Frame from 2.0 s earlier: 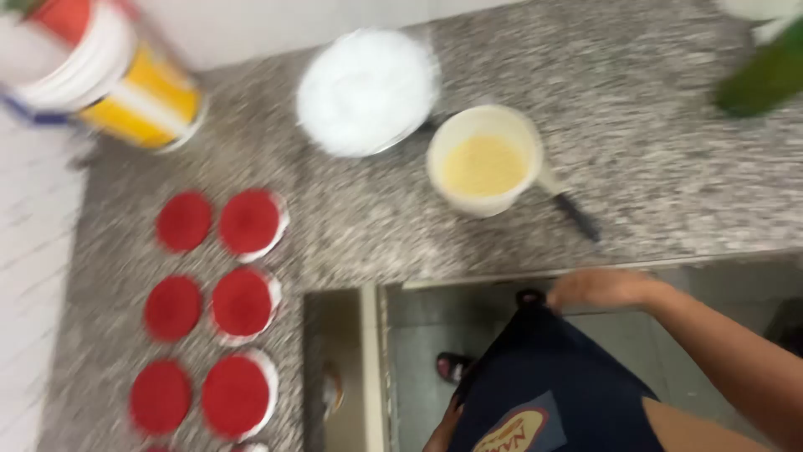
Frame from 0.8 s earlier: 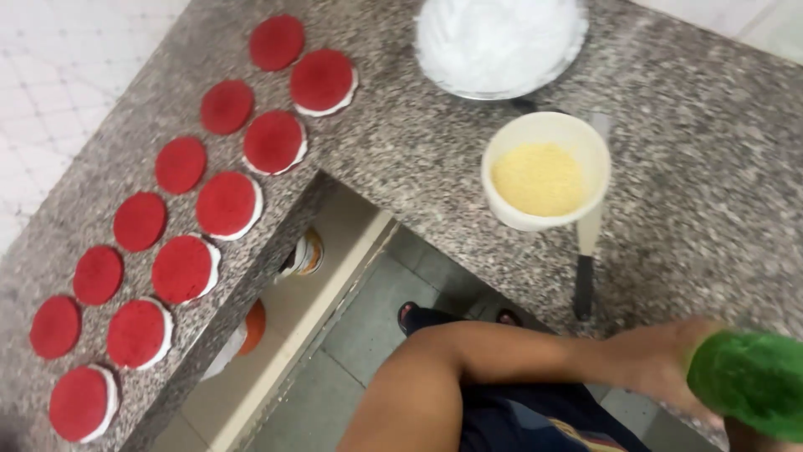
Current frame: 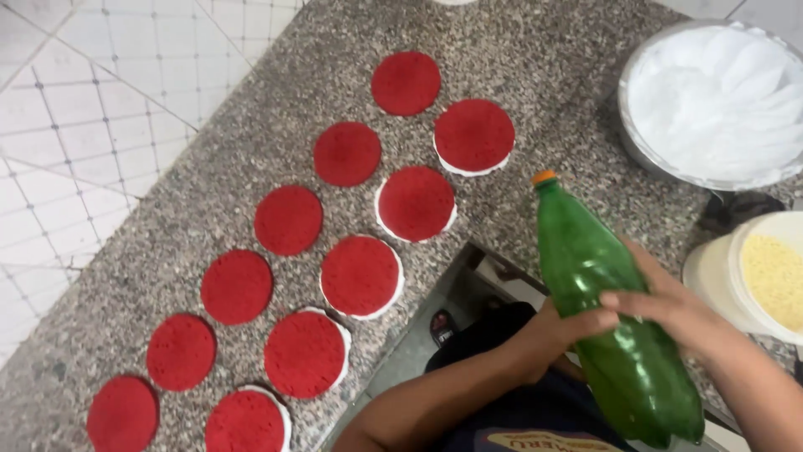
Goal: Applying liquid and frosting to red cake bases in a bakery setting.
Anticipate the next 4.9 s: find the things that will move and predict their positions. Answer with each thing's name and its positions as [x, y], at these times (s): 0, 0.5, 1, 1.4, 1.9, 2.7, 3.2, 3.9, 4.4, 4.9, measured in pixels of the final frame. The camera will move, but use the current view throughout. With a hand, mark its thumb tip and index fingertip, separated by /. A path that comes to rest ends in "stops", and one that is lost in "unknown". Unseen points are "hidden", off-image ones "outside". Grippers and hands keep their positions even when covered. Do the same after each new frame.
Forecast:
green plastic bottle with orange cap: [612, 320] [550, 236] [528, 218] [529, 184] [558, 207] [540, 197] [503, 290] [490, 316] [465, 316] [445, 316]
left hand: [610, 324]/[614, 285] [531, 218]/[558, 233] [498, 210]/[528, 221] [511, 183]/[537, 200] [531, 208]/[545, 215] [518, 202]/[523, 209] [496, 287]/[488, 264] [476, 302]/[483, 278] [456, 304]/[463, 279] [460, 319]/[450, 293]
right hand: [609, 301]/[610, 237] [528, 202]/[547, 186] [493, 191]/[514, 180] [504, 158]/[514, 157] [532, 184]/[536, 175] [520, 180]/[508, 173] [481, 269]/[473, 245] [468, 275]/[473, 257] [453, 281]/[445, 255] [442, 297]/[439, 250]

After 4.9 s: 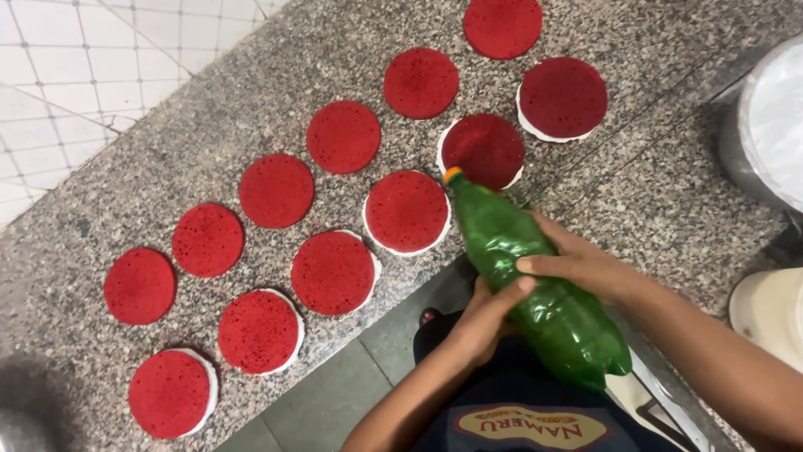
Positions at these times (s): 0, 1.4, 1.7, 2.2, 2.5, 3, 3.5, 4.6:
green plastic bottle with orange cap: [540, 282] [521, 319] [528, 310] [562, 281] [565, 280] [560, 285] [516, 303] [470, 305]
left hand: [532, 287]/[512, 258] [479, 297]/[493, 282] [495, 296]/[508, 282] [545, 268]/[541, 251] [547, 270]/[538, 250] [550, 281]/[544, 260] [493, 298]/[491, 278] [413, 296]/[446, 285]
right hand: [521, 261]/[515, 212] [478, 277]/[469, 253] [491, 268]/[486, 245] [550, 245]/[541, 217] [550, 248]/[541, 222] [556, 253]/[550, 221] [497, 275]/[487, 238] [407, 277]/[422, 258]

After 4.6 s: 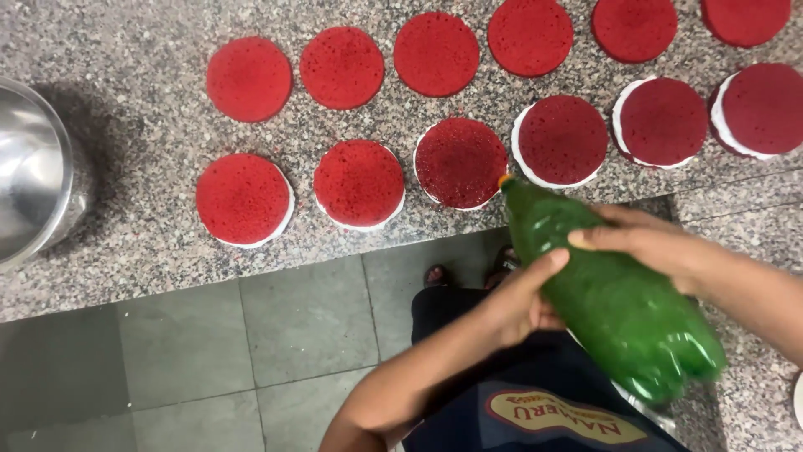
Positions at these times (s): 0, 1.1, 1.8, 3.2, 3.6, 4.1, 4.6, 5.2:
green plastic bottle with orange cap: [609, 291] [586, 292] [503, 284] [437, 286] [464, 321] [455, 317] [388, 290] [345, 266]
left hand: [555, 254]/[572, 261] [545, 273]/[546, 267] [496, 293]/[477, 256] [403, 260]/[427, 254] [425, 295]/[453, 290] [424, 301]/[439, 277] [355, 288]/[377, 256] [300, 253]/[338, 245]
right hand: [569, 233]/[567, 223] [566, 252]/[540, 219] [501, 271]/[499, 210] [410, 243]/[414, 220] [436, 278]/[442, 252] [438, 284]/[441, 238] [365, 264]/[366, 219] [298, 231]/[315, 203]

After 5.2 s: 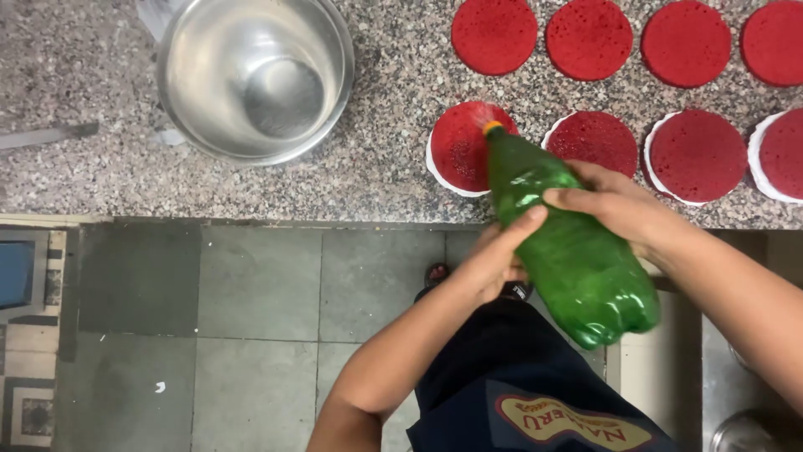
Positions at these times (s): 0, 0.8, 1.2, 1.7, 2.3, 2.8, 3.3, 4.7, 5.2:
green plastic bottle with orange cap: [571, 239] [571, 245] [585, 281] [587, 273] [642, 282] [668, 381] outside outside outside
left hand: [537, 215]/[543, 220] [526, 216]/[547, 225] [533, 249]/[549, 250] [546, 245]/[551, 231] [625, 346]/[591, 248] [653, 414]/[659, 317] outside outside outside
right hand: [550, 193]/[542, 175] [538, 197]/[538, 181] [547, 229]/[540, 209] [564, 234]/[563, 194] [612, 329]/[653, 248] [650, 397]/[695, 349] outside outside outside

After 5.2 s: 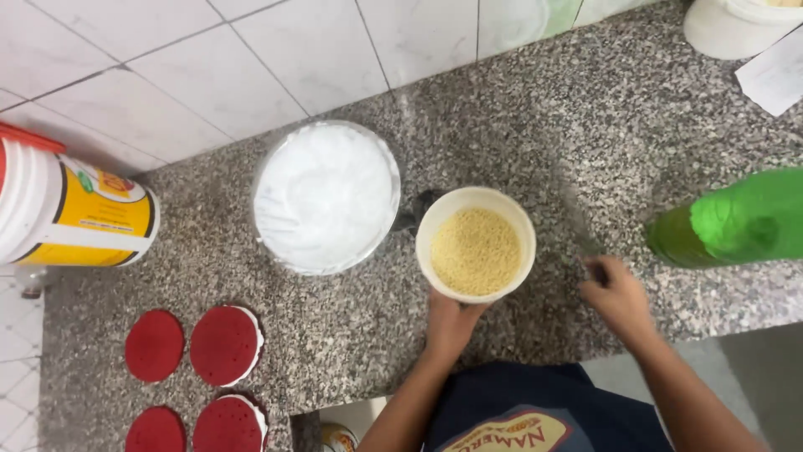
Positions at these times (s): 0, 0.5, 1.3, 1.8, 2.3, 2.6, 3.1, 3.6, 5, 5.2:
palette knife with black handle: [582, 232] [547, 215] [444, 319] [472, 260] [448, 255] [408, 176] [423, 205] [430, 195] [474, 308] [462, 191]
white plastic tub of yellow chips: [476, 245] [634, 113] stops
steel bowl of white frosting: [326, 197] [326, 197] [326, 197] [344, 154] [346, 198] [330, 210] [331, 212] [333, 209] [327, 188] [327, 188]
dark crumpled cloth: [417, 211] [461, 195] [401, 303] [409, 296] stops
left hand: [495, 296]/[478, 265] [471, 221]/[462, 195] [385, 299]/[393, 292] [339, 233]/[344, 235] [305, 271]/[307, 270] [302, 286]/[302, 283] [301, 284]/[303, 282] [308, 283]/[307, 280] [365, 284]/[370, 275] [354, 273]/[374, 266]
right hand: [587, 285]/[592, 263] [562, 300]/[541, 291] [491, 347]/[464, 336] [492, 308]/[495, 282] [470, 300]/[466, 260] [436, 192]/[399, 178] [393, 208]/[404, 206] [406, 201]/[412, 195] [481, 331]/[492, 306] [493, 208]/[470, 190]

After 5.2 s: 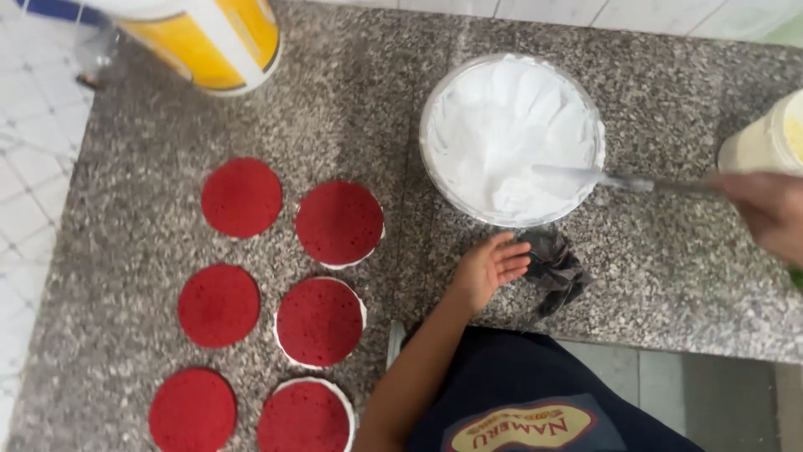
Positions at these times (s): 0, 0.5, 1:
palette knife with black handle: [659, 186] [622, 161] [584, 238]
steel bowl of white frosting: [512, 141] [524, 138] [536, 123]
left hand: [492, 238]/[510, 236] [484, 214]/[524, 216] [510, 281]/[531, 282]
right hand: [728, 216]/[701, 189] [657, 165]/[634, 157] [588, 237]/[577, 245]

